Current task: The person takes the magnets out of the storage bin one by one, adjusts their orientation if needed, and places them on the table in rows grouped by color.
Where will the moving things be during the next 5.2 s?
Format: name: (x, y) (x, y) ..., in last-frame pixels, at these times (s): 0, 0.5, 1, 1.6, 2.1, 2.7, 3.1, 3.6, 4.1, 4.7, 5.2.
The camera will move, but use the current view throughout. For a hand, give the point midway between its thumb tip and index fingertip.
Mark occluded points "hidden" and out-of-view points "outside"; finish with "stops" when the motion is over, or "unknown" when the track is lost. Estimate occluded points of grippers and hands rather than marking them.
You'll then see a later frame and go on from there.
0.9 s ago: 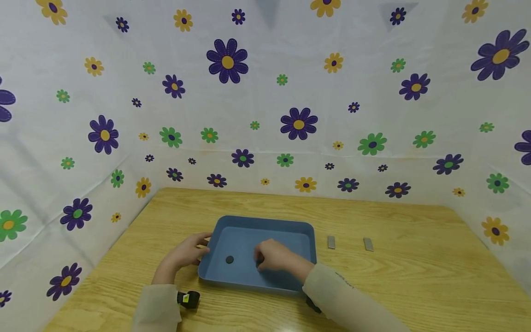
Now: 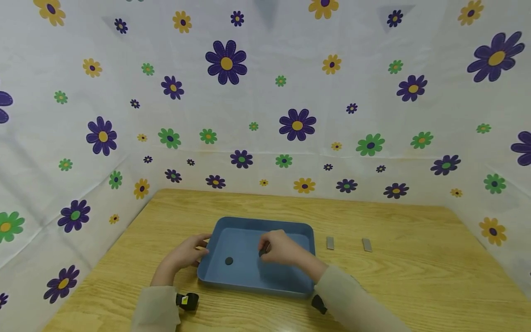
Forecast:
round black magnet: (265, 249) (287, 247) (332, 254) (353, 262) (349, 266) stops
right hand: (262, 252) (286, 249) (329, 254) (350, 263) (348, 266) (347, 266) (347, 268) (344, 260) (324, 250) (278, 245) (248, 247)

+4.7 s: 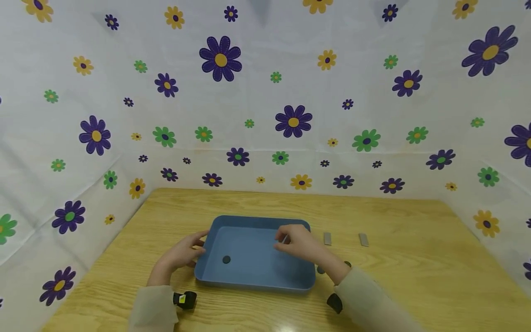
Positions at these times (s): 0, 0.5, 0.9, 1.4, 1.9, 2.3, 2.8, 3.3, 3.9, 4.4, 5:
round black magnet: (227, 259) (227, 259) (227, 259) (227, 259) (227, 258) (229, 257) (229, 255) (238, 248) (269, 243) (325, 244) (367, 258)
right hand: (276, 242) (246, 245) (232, 247) (228, 251) (228, 261) (231, 262) (230, 258) (237, 250) (269, 243) (323, 244) (363, 259)

